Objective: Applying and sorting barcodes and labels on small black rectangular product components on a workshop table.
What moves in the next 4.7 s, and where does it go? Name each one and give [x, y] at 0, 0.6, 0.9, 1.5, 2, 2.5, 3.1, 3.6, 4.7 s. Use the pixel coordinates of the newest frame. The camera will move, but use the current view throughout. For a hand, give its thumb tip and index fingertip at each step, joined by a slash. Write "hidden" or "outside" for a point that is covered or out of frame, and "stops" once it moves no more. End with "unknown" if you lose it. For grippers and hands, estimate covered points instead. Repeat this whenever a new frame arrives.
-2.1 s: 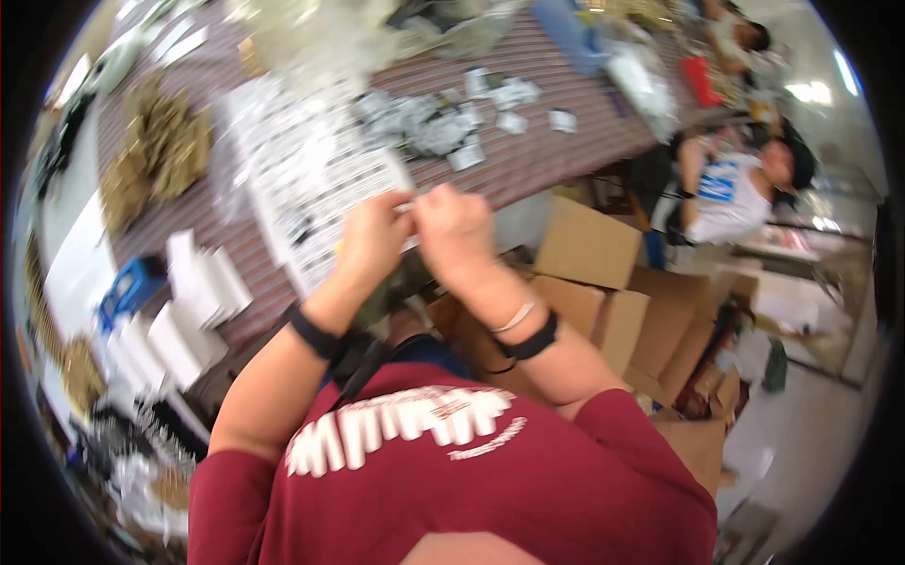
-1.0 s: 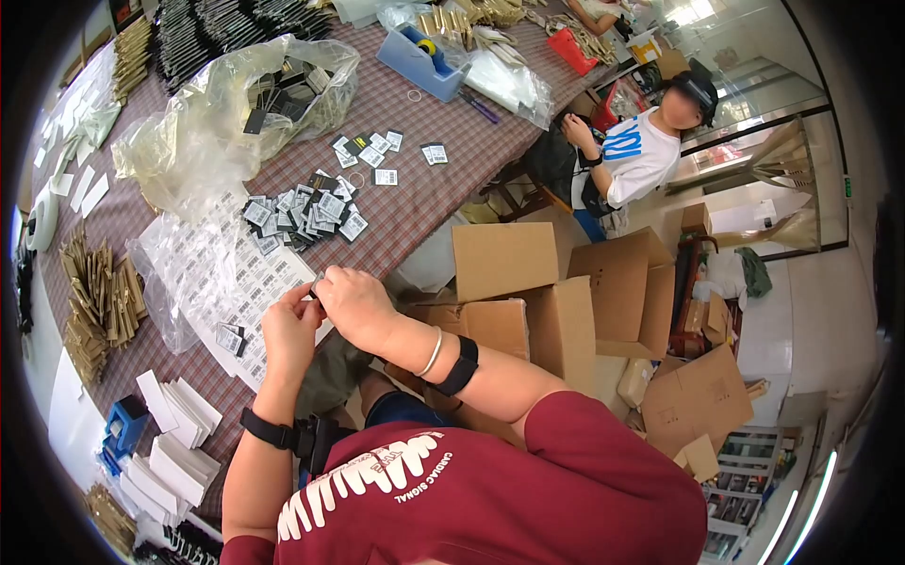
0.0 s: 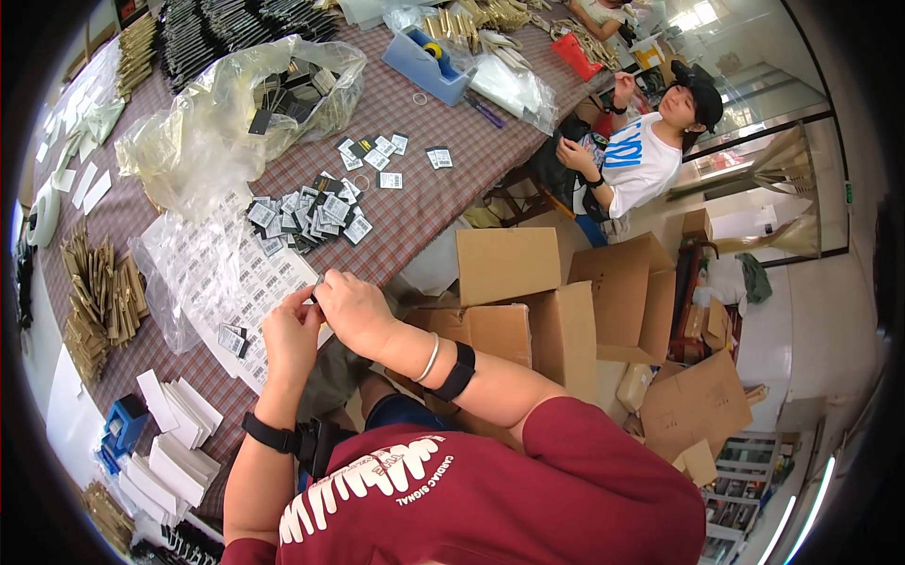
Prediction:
small black rectangular tag: [314, 297] [311, 299] [312, 298] [314, 302] [317, 301] [305, 297] [301, 302] [305, 308] [302, 318]
white barcode sticker: hidden hidden hidden hidden hidden [305, 294] [301, 300] [305, 306] [302, 316]
left hand: [311, 308]/[310, 293] [311, 307]/[311, 292] [312, 308]/[312, 293] [311, 311]/[310, 294] [314, 311]/[314, 295] [297, 310]/[295, 296] [296, 313]/[294, 302] [302, 318]/[301, 307] [303, 327]/[301, 318]
right hand: [325, 304]/[330, 301] [324, 303]/[324, 300] [326, 304]/[324, 297] [325, 315]/[328, 301] [330, 310]/[331, 304] [320, 312]/[323, 308] [315, 317]/[311, 309] [315, 315]/[314, 316] [311, 324]/[314, 321]

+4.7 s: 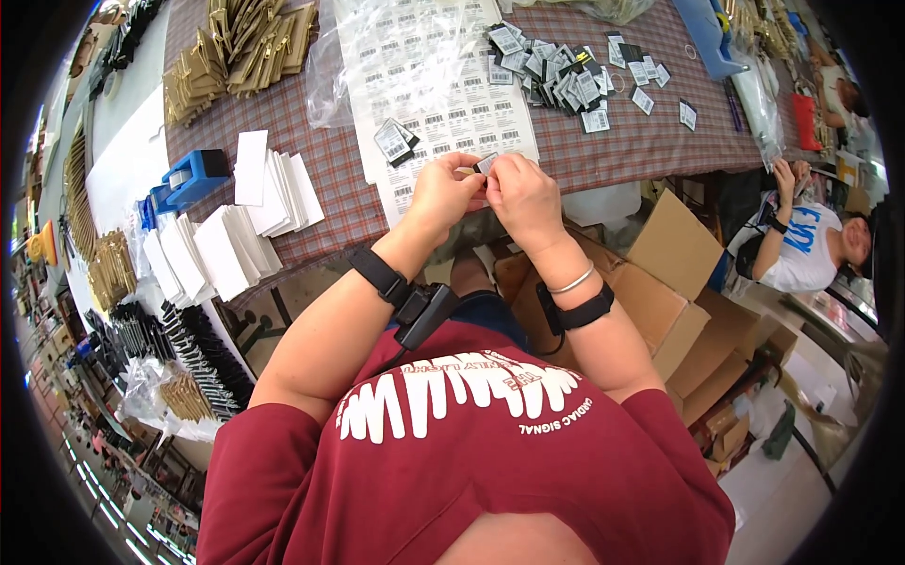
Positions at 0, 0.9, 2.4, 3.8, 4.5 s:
small black rectangular tag: [486, 165] [486, 173] [480, 165] [462, 152] [504, 136]
white barcode sticker: [488, 164] [487, 168] [482, 158] [540, 150] [553, 159]
left hand: [481, 175]/[480, 165] [473, 177]/[479, 168] [479, 168]/[491, 161] [453, 148]/[457, 140] [533, 187]/[546, 153]
right hand: [494, 177]/[502, 176] [492, 186]/[499, 174] [489, 185]/[492, 164] [541, 145]/[537, 141] [549, 159]/[549, 137]

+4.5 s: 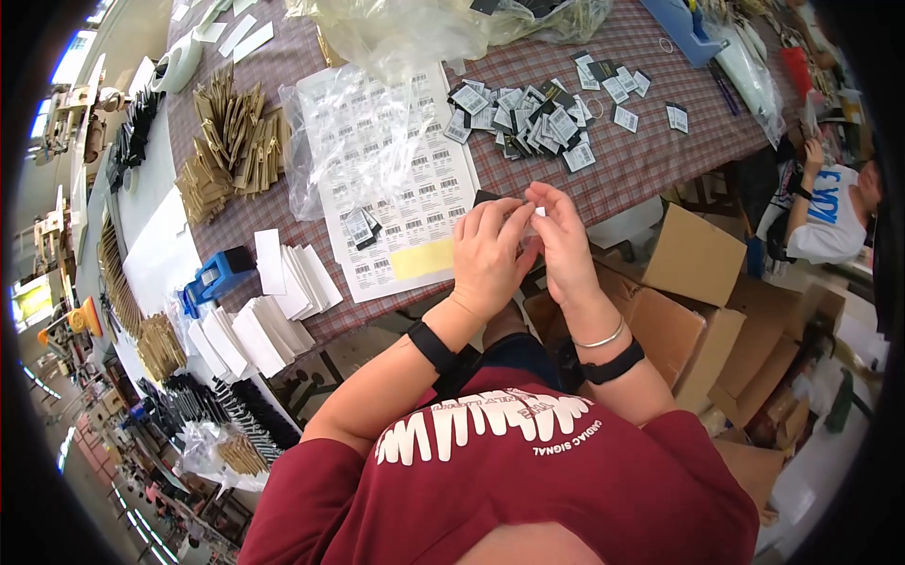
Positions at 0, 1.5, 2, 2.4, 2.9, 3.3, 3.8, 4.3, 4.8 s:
small black rectangular tag: [486, 199] [518, 191] stops
white barcode sticker: [539, 210] [497, 214] [512, 210] [513, 209] [516, 195] stops
left hand: [524, 242]/[529, 208] [482, 213]/[492, 216] [506, 213]/[507, 211] [498, 218]/[484, 200] [504, 211]/[508, 196] stops
right hand: [535, 212]/[533, 187] [507, 224]/[515, 216] [520, 219]/[531, 212] [520, 219]/[524, 209] [525, 211]/[528, 200] stops

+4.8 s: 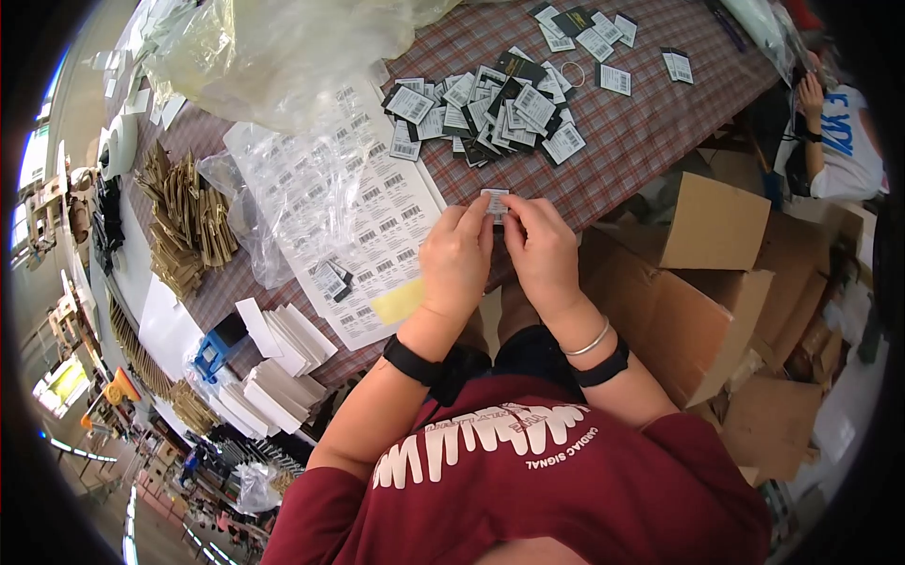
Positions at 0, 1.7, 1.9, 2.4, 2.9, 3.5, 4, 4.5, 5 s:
small black rectangular tag: [495, 206] [497, 214] [496, 208] [495, 208] [448, 214] [389, 223] stops
white barcode sticker: [495, 203] [495, 211] [497, 203] [495, 205] [447, 212] [387, 221] stops
black tag with barcode label: [563, 143] [563, 143] [563, 143] [563, 143] [565, 156] [452, 229] [442, 262] [445, 263] [448, 252]
left hand: [487, 218]/[489, 197] [456, 250]/[488, 221] [459, 251]/[488, 220] [489, 227]/[505, 190] [437, 225]/[440, 197] [444, 244]/[447, 238] [443, 265]/[440, 257] [451, 271]/[446, 266] [455, 266]/[450, 259]
right hand: [509, 216]/[510, 199] [518, 223]/[504, 198] [522, 214]/[511, 185] [581, 169]/[591, 148] [568, 155]/[573, 149] [465, 249]/[469, 243] [454, 256]/[460, 253] [461, 256]/[466, 255] [470, 256]/[474, 253]

